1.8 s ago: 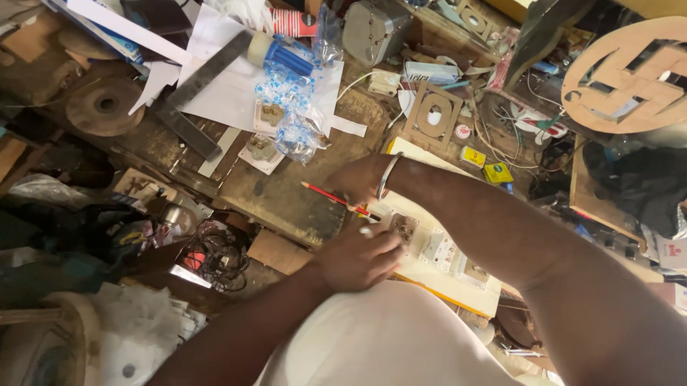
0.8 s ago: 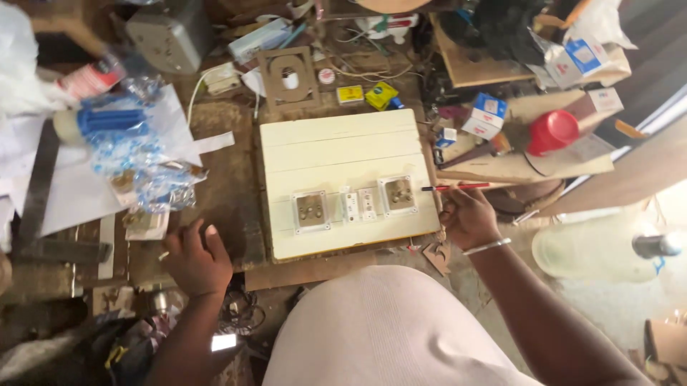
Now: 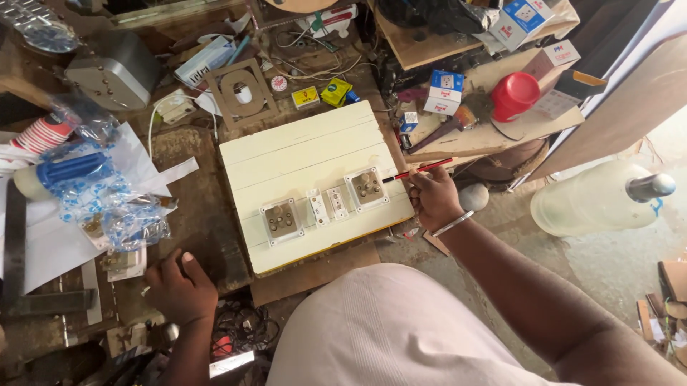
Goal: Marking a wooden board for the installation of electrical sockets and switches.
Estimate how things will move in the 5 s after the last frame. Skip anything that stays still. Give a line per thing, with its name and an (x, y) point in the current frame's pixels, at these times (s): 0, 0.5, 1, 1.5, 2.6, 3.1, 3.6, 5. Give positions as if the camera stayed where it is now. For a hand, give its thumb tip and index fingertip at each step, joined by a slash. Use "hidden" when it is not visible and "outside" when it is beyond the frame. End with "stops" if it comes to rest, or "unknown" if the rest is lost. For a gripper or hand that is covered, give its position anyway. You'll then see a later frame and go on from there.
red and black pencil: (418, 169) (422, 180) (425, 186) (453, 175) (440, 219) (434, 216) stops
left hand: (189, 257)/(178, 252) (188, 256)/(179, 255) (187, 255)/(178, 254) (190, 256)/(183, 251) (237, 241)/(222, 230) stops
right hand: (412, 171)/(415, 168) (417, 180)/(421, 176) (419, 186)/(421, 180) (453, 182)/(458, 153) (410, 216)/(410, 213) (402, 215)/(401, 212) stops

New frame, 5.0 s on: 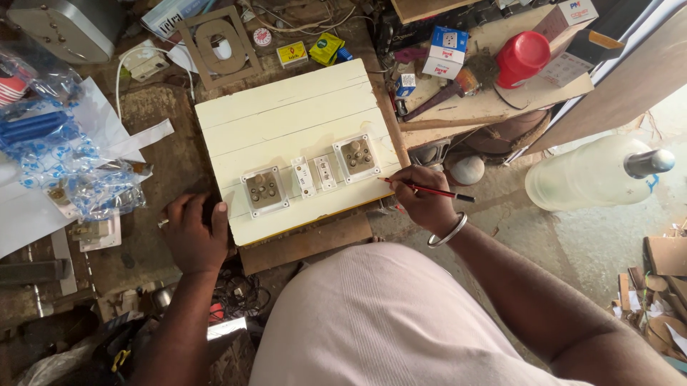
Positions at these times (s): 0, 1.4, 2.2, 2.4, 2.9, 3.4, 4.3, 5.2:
red and black pencil: (427, 190) (398, 204) (396, 204) (396, 205) (396, 205) (382, 218) (328, 228) (325, 231)
right hand: (395, 184)/(393, 181) (372, 198)/(372, 193) (370, 199)/(371, 194) (371, 200)/(370, 195) (371, 199)/(371, 195) (354, 216)/(356, 210) (306, 225)/(304, 219) (304, 227)/(301, 222)

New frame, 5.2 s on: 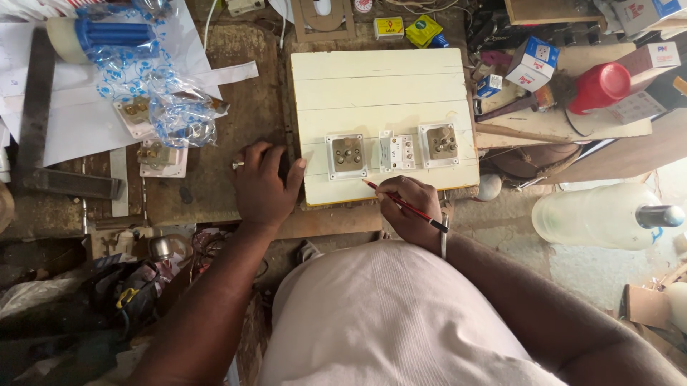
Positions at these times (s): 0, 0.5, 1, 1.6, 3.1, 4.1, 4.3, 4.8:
red and black pencil: (406, 206) (404, 205) (381, 207) (379, 208) (378, 207) (406, 205) stops
right hand: (383, 197)/(382, 192) (377, 200)/(379, 193) (359, 205)/(359, 196) (359, 204)/(357, 197) (357, 204)/(357, 197) (381, 199)/(382, 194) stops

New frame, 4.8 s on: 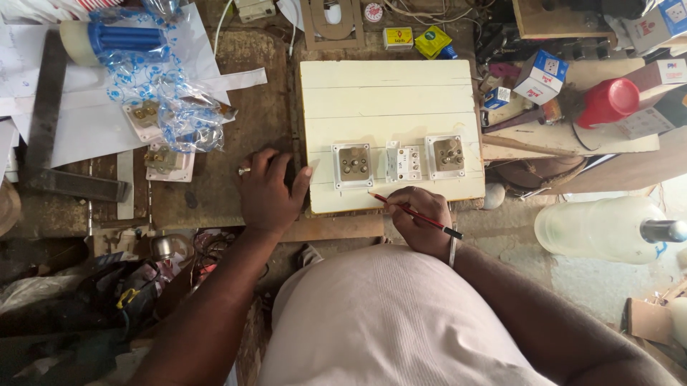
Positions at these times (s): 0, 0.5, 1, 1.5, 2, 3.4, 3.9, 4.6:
red and black pencil: (415, 214) (416, 214) (427, 215) (443, 215) (452, 216) (461, 219) (463, 237) (269, 138)
left hand: (310, 171)/(287, 157) (309, 170)/(287, 156) (309, 170)/(285, 157) (306, 170)/(284, 156) (304, 169)/(283, 155) (411, 230)/(409, 184) (415, 249)/(406, 233) (268, 173)/(259, 171)
right hand: (391, 207)/(391, 203) (394, 208)/(392, 203) (404, 210)/(403, 205) (420, 212)/(419, 205) (429, 214)/(426, 208) (439, 222)/(433, 215) (426, 245)/(424, 235) (394, 192)/(392, 127)

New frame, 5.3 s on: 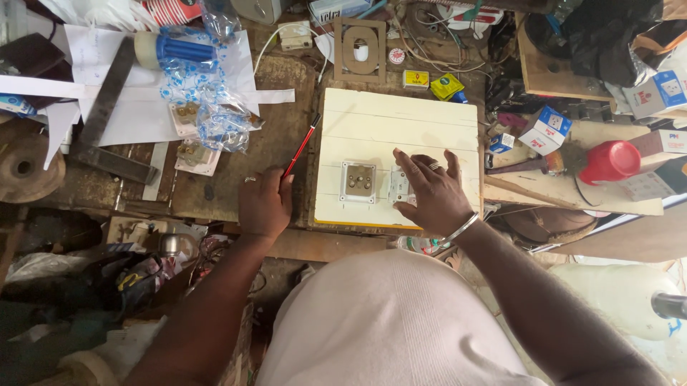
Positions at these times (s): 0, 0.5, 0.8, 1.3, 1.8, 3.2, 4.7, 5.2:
right hand: (399, 209)/(399, 150) (398, 208)/(398, 151) (399, 208)/(397, 151) (410, 212)/(411, 152) (437, 205)/(452, 141) (423, 208)/(421, 147) (401, 207)/(397, 148) (401, 208)/(397, 149)

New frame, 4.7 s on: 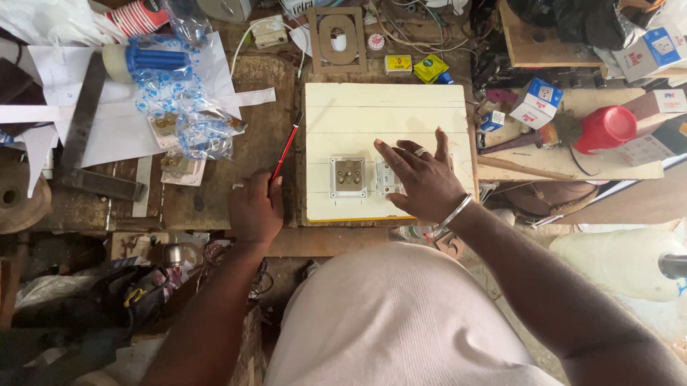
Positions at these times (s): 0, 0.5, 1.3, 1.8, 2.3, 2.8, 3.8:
right hand: (392, 199)/(381, 141) (391, 200)/(380, 141) (391, 199)/(380, 141) (392, 199)/(380, 141) (392, 199)/(380, 142) (408, 197)/(408, 137) (418, 197)/(425, 135)

